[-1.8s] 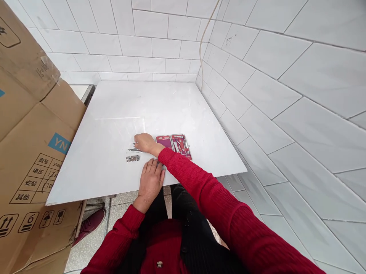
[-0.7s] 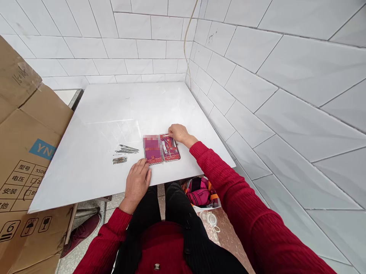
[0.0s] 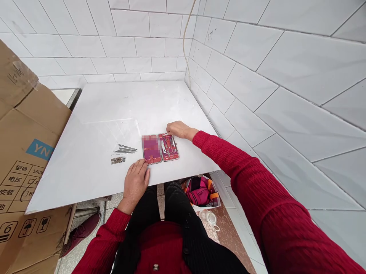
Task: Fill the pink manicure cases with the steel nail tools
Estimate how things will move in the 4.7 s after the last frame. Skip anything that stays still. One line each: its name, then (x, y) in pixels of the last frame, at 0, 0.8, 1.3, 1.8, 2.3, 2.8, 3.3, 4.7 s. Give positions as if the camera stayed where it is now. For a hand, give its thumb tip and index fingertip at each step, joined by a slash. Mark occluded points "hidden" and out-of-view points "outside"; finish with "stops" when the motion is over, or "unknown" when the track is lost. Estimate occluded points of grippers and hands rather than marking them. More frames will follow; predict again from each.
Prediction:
steel cuticle nipper: (166, 142) (166, 142) (166, 142) (166, 142) (167, 141) (176, 126) (178, 136) (177, 133)
slim steel nail clipper: (173, 142) (173, 142) (173, 142) (173, 142) (173, 142) (173, 142) (173, 142) (184, 142)
right hand: (170, 133)/(171, 136) (170, 133)/(170, 135) (172, 132)/(171, 133) (180, 131)/(179, 131) (172, 134)/(173, 137) (181, 122)/(181, 125) (179, 130)/(180, 132) (186, 146)/(188, 148)

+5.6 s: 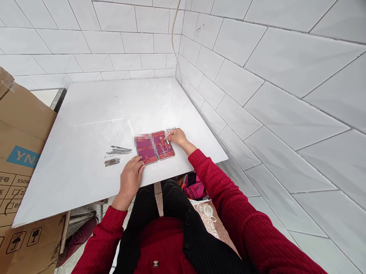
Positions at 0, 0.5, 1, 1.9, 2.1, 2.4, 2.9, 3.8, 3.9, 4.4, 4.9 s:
flat steel nail tool: (167, 140) (166, 139) (165, 138) (173, 136) (174, 136) hidden hidden hidden hidden hidden hidden
small steel scissors: (164, 147) (164, 147) (164, 147) (164, 147) (164, 147) (164, 147) (163, 149) (178, 150) stops
left hand: (144, 165)/(146, 164) (143, 165)/(144, 164) (144, 164)/(145, 164) (145, 158)/(143, 151) stops
right hand: (165, 139)/(167, 139) (164, 137)/(166, 136) (163, 134)/(165, 135) (171, 133)/(173, 135) (172, 134)/(174, 135) (171, 142)/(170, 143) (169, 149)/(167, 152) (185, 153)/(183, 155) (185, 151)/(183, 154) (167, 140)/(168, 143) (163, 142)/(163, 143)

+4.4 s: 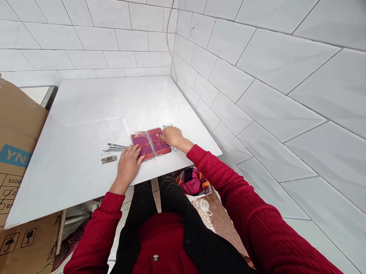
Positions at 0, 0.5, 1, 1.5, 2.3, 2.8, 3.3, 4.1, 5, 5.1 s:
left hand: (143, 155)/(142, 149) (143, 155)/(142, 149) (143, 155)/(142, 148) (143, 155)/(142, 149) (140, 157)/(140, 151) (140, 168)/(142, 162) (140, 168)/(143, 162) (139, 169)/(143, 163) stops
right hand: (164, 137)/(165, 140) (160, 139)/(160, 140) (160, 134)/(162, 137) (165, 125)/(166, 129) (173, 139)/(170, 139) (171, 142)/(167, 141) (168, 139)/(166, 140) (168, 141)/(164, 138) (119, 155)/(119, 159) (122, 154)/(121, 159)

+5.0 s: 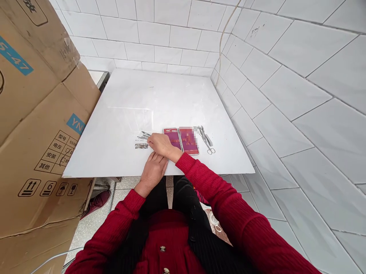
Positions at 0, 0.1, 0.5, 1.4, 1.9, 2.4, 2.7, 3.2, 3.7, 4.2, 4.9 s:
large steel nail clipper: (141, 148) (141, 148) (141, 148) (140, 149) (141, 148) (141, 148) (142, 147) (144, 149) (158, 144) (178, 152) (173, 153)
left hand: (167, 161)/(169, 159) (167, 161)/(169, 157) (167, 161)/(169, 160) (165, 162)/(167, 163) (166, 162)/(166, 165) (166, 163)/(166, 166) (166, 162)/(167, 163) (166, 162)/(168, 161) (167, 161)/(169, 155) stops
right hand: (152, 142)/(150, 145) (154, 142)/(152, 146) (146, 145)/(144, 146) (145, 147)/(145, 150) (143, 148)/(142, 151) (143, 151)/(141, 150) (145, 151)/(144, 150) (148, 150)/(147, 149) (162, 146)/(160, 144) (183, 153)/(181, 152) (177, 153)/(175, 153)

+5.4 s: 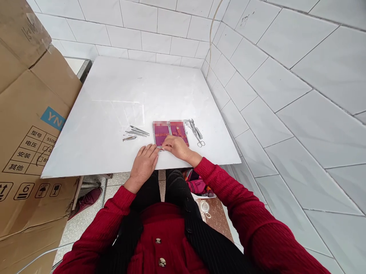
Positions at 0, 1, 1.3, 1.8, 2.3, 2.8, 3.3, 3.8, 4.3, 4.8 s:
steel nail clipper: (130, 139) (130, 139) (130, 139) (127, 140) (134, 139) (168, 142) (164, 146) (163, 146) (161, 144) (160, 146)
right hand: (162, 147)/(162, 150) (162, 148)/(158, 149) (144, 137)/(144, 139) (128, 139)/(131, 141) (138, 140)/(135, 138) (173, 144)/(172, 141) (171, 145)/(169, 143) (170, 144)/(169, 142) (164, 143)/(164, 144) (163, 148)/(159, 142)

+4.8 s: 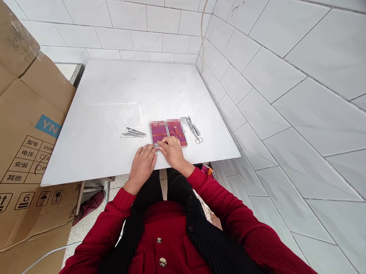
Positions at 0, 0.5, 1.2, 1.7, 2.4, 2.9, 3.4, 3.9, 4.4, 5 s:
thin steel nail pick: (134, 130) (134, 130) (134, 130) (134, 130) (134, 130) (130, 131) (133, 131) (131, 130) (130, 130) (156, 123)
right hand: (160, 148)/(157, 143) (161, 148)/(157, 142) (164, 148)/(161, 142) (164, 150)/(159, 145) (133, 136)/(135, 139) (134, 134)/(135, 137) (138, 131)/(139, 134) (134, 135)/(137, 139) (134, 137)/(134, 138) (157, 131)/(151, 122)

